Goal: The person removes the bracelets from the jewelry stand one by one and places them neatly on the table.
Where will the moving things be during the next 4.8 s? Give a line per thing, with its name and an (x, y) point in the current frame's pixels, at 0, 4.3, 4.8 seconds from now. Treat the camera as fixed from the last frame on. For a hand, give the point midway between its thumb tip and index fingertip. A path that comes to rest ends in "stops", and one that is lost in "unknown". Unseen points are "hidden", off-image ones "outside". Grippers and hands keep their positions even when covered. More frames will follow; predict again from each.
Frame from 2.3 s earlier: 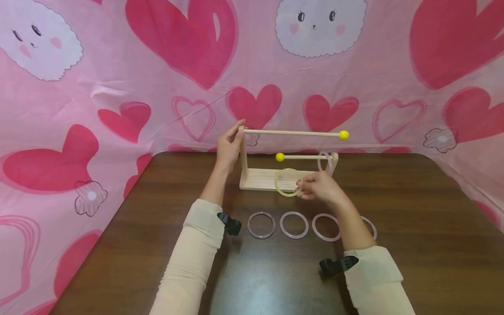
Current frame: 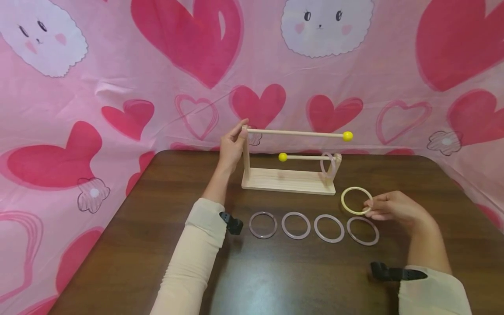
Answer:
yellow bangle bracelet: (357, 200) (402, 236) (402, 236)
right hand: (369, 208) (427, 243) (417, 233)

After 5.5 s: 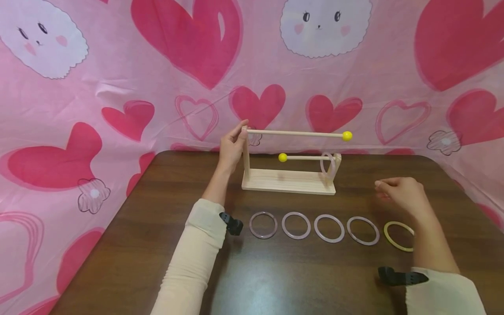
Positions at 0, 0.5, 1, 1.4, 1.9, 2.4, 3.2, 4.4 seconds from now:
pale pink bangle bracelet: (328, 164) (328, 164) (328, 164) (328, 164) (325, 164) (319, 163) (312, 161) (300, 160)
right hand: (380, 184) (355, 166) (337, 168) (333, 169) (333, 169) (328, 168) (320, 165) (309, 166)

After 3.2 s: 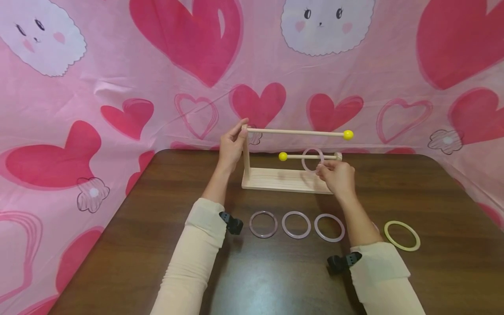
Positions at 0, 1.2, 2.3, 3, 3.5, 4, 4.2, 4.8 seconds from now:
pale pink bangle bracelet: (313, 160) (300, 160) (290, 161) (285, 164) (286, 168) (292, 172) (297, 173) (318, 172)
right hand: (321, 165) (309, 165) (297, 165) (296, 167) (298, 171) (305, 175) (309, 176) (330, 175)

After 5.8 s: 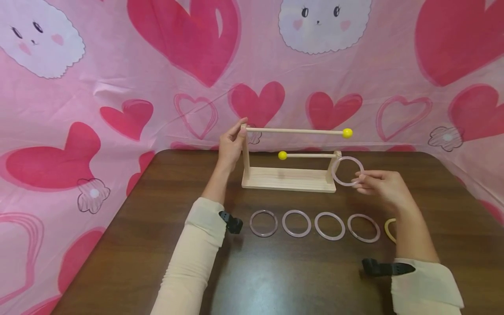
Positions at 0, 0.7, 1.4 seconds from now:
pale pink bangle bracelet: (347, 171) (381, 175) (413, 189)
right hand: (358, 176) (396, 183) (430, 198)

